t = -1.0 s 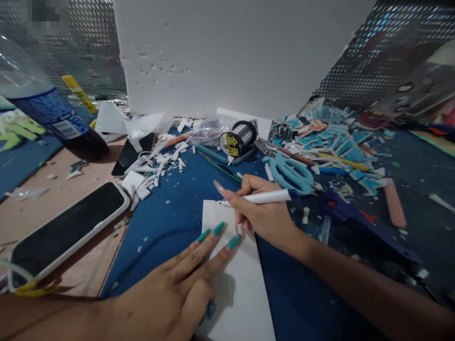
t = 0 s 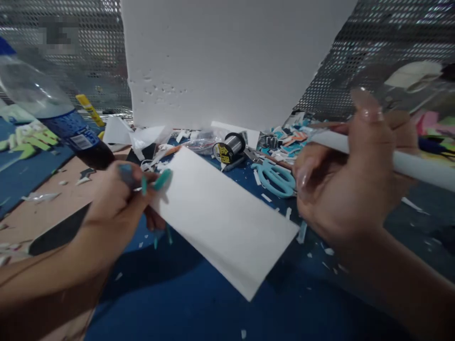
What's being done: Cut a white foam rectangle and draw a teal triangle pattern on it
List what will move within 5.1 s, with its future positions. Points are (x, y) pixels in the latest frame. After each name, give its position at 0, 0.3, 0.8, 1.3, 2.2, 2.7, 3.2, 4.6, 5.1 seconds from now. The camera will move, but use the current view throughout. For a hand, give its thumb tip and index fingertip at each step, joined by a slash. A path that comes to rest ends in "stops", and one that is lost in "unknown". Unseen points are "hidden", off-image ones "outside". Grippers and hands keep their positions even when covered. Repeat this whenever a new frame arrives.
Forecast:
white foam rectangle: (220, 253) (221, 244) (235, 267) (230, 262) stops
white marker with blue end: (395, 161) (307, 193) (242, 198) (235, 195) (239, 200) (236, 200) (237, 201) (233, 206) (237, 201)
right hand: (347, 102)/(353, 142) (265, 149)/(276, 185) (205, 189)/(224, 203) (200, 191)/(224, 206) (208, 194)/(230, 212) (205, 195)/(224, 213) (208, 196)/(227, 214) (203, 206)/(228, 214) (209, 196)/(230, 211)

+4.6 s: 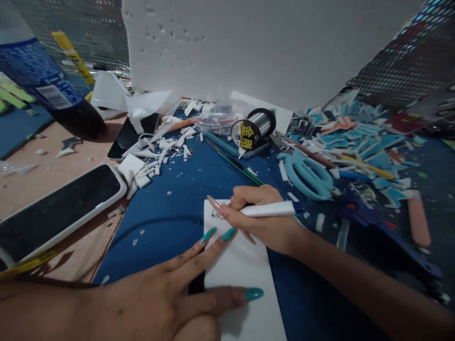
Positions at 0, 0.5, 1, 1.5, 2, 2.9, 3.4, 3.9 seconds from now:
white marker with blue end: (259, 210) (265, 203) (271, 204) (275, 205) (267, 203) (261, 208) (259, 211) (267, 202)
left hand: outside/(244, 292) (201, 324)/(246, 294) (204, 333)/(244, 293) (198, 334)/(241, 310) (200, 335)/(245, 300) (202, 339)/(248, 302) outside/(244, 305) outside/(244, 312)
right hand: (217, 204)/(251, 220) (226, 192)/(253, 215) (233, 192)/(264, 211) (232, 198)/(268, 212) (223, 189)/(250, 216) (218, 200)/(250, 215) (215, 205)/(247, 222) (224, 189)/(254, 213)

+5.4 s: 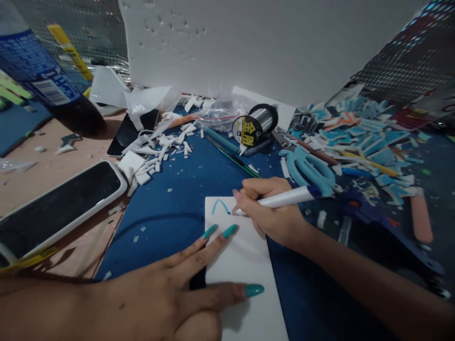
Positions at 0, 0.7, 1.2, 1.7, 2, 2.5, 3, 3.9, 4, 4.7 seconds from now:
white marker with blue end: (277, 201) (267, 201) (263, 205) (260, 208) (275, 196) (269, 199) (276, 200) (264, 197) stops
left hand: (208, 335)/(249, 301) outside/(207, 329) (206, 340)/(211, 331) outside/(210, 324) outside/(218, 333) outside/(208, 326) (211, 340)/(203, 327) outside/(207, 325) outside/(204, 328) (208, 339)/(208, 324)
right hand: (234, 193)/(269, 212) (223, 186)/(250, 214) (221, 195)/(250, 213) (216, 203)/(248, 217) (229, 182)/(261, 210) (229, 186)/(260, 209) (235, 190)/(267, 213) (223, 186)/(250, 211) (223, 185)/(251, 210) (224, 185)/(253, 209)

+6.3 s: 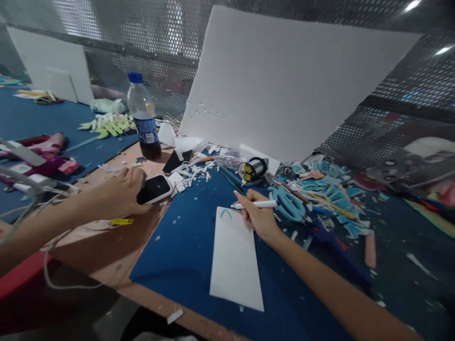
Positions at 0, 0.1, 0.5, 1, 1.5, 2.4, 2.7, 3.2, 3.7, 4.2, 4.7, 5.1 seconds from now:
white marker with blue end: (257, 205) (256, 205) (258, 206) (259, 207) (257, 210) (252, 215) (252, 215) (252, 213) (253, 213) (256, 214) (258, 214) (250, 215)
smartphone in white case: (151, 191) (149, 190) (151, 186) (140, 191) (129, 195) stops
left hand: (142, 184)/(138, 186) (153, 188)/(141, 186) (155, 180)/(140, 184) unknown
right hand: (233, 191)/(248, 210) (235, 192)/(249, 210) (237, 192)/(249, 209) (240, 190)/(250, 210) (238, 195)/(247, 211) (229, 209)/(241, 225) (230, 207)/(241, 224) (231, 204)/(247, 220) (234, 203)/(249, 220) (236, 205)/(251, 222) (237, 206)/(252, 222) (228, 211)/(242, 224)

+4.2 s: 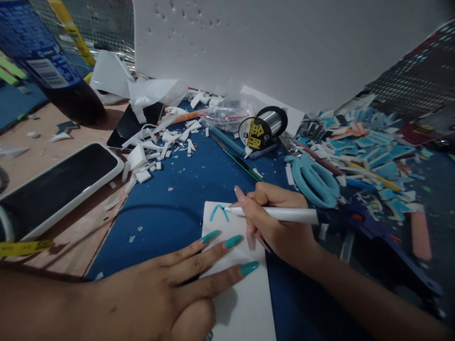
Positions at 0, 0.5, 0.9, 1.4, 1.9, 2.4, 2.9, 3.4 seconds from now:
white marker with blue end: (277, 214) (281, 214) (265, 218) (263, 218) (265, 218) (268, 217) (280, 214) (266, 218)
left hand: outside/(241, 288) outside/(234, 295) outside/(200, 314) outside/(202, 314) outside/(205, 317) outside/(199, 313) stops
right hand: (238, 195)/(266, 227) (241, 196)/(269, 229) (224, 209)/(251, 232) (220, 211)/(250, 228) (227, 211)/(258, 225) (232, 207)/(269, 221) (241, 199)/(275, 230) (224, 209)/(253, 230)

